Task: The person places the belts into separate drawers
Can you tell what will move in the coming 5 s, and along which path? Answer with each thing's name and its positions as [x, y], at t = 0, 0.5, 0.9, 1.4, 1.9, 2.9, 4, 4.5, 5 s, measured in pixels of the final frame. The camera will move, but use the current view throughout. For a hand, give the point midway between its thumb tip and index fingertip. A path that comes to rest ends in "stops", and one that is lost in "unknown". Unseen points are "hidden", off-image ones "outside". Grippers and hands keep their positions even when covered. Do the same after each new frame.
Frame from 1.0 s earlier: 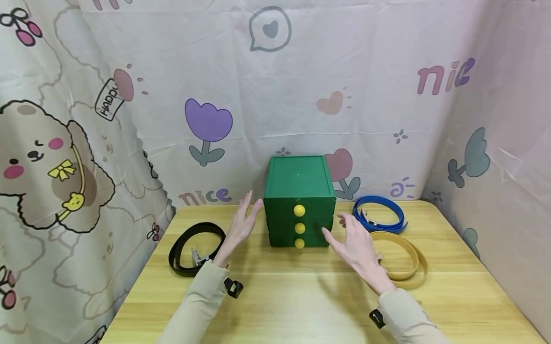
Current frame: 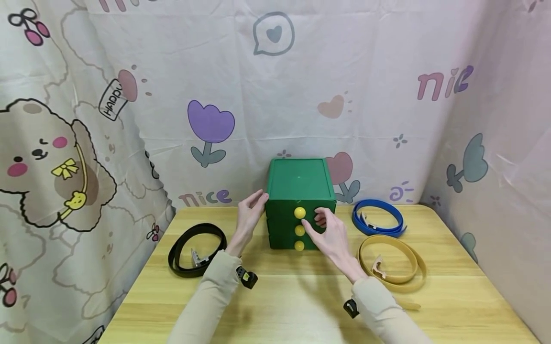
green drawer with yellow knob: [300, 210] [300, 210] [303, 209] [303, 209] [303, 210] [303, 216] [303, 222] [304, 226] [305, 230]
right hand: [303, 219] [301, 215] [298, 215] [296, 214] [297, 216] [297, 224] [299, 235] [300, 242] [300, 248]

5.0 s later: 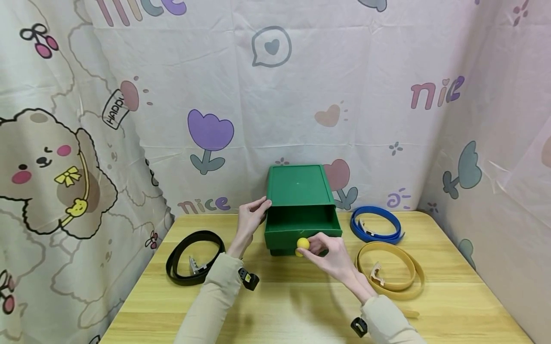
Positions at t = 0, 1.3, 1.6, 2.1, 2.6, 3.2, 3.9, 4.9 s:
green drawer with yellow knob: [303, 235] [305, 240] [305, 242] [305, 244] stops
right hand: [298, 253] [301, 261] [301, 264] [302, 269] [302, 274] [301, 274] [339, 285] [377, 292]

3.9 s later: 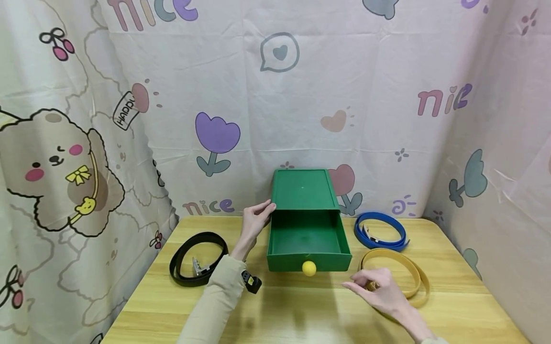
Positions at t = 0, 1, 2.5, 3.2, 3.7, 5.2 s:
coiled yellow belt: [394, 275] [394, 275] [393, 277] [393, 277] [394, 272] [391, 234]
right hand: [343, 290] [380, 299] [391, 305] [393, 303] [400, 293] [399, 255]

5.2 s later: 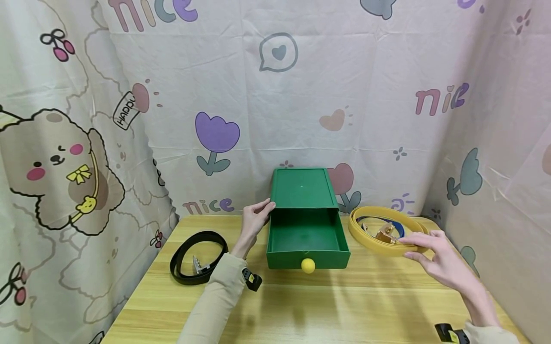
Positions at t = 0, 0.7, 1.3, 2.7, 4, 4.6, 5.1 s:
coiled yellow belt: [387, 230] [368, 217] [341, 219] [307, 233] [306, 229] stops
right hand: [396, 252] [378, 239] [354, 239] [322, 245] [318, 242] stops

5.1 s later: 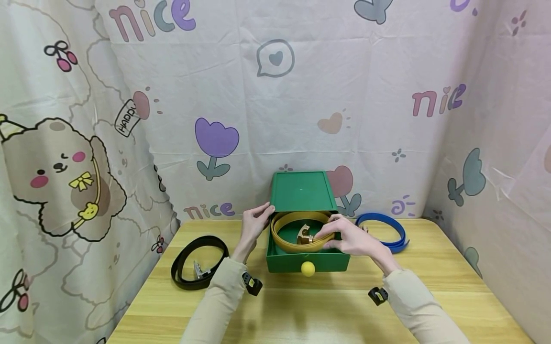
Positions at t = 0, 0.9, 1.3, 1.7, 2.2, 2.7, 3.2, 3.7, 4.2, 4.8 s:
right hand: [314, 246] [314, 253] [315, 254] [314, 253] [316, 239] [321, 232] [319, 248] [308, 267] [304, 276] [303, 274]

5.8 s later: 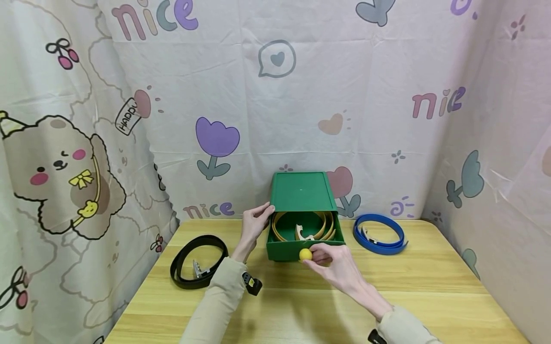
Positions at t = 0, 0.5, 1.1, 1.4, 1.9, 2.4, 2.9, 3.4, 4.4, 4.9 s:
green drawer with yellow knob: [305, 247] [305, 244] [305, 238] [304, 235] [304, 233] [304, 230] [304, 227] [304, 225] stops
right hand: [301, 262] [300, 256] [299, 248] [299, 246] [298, 242] [299, 239] [299, 235] [298, 232] [298, 228] [298, 228]

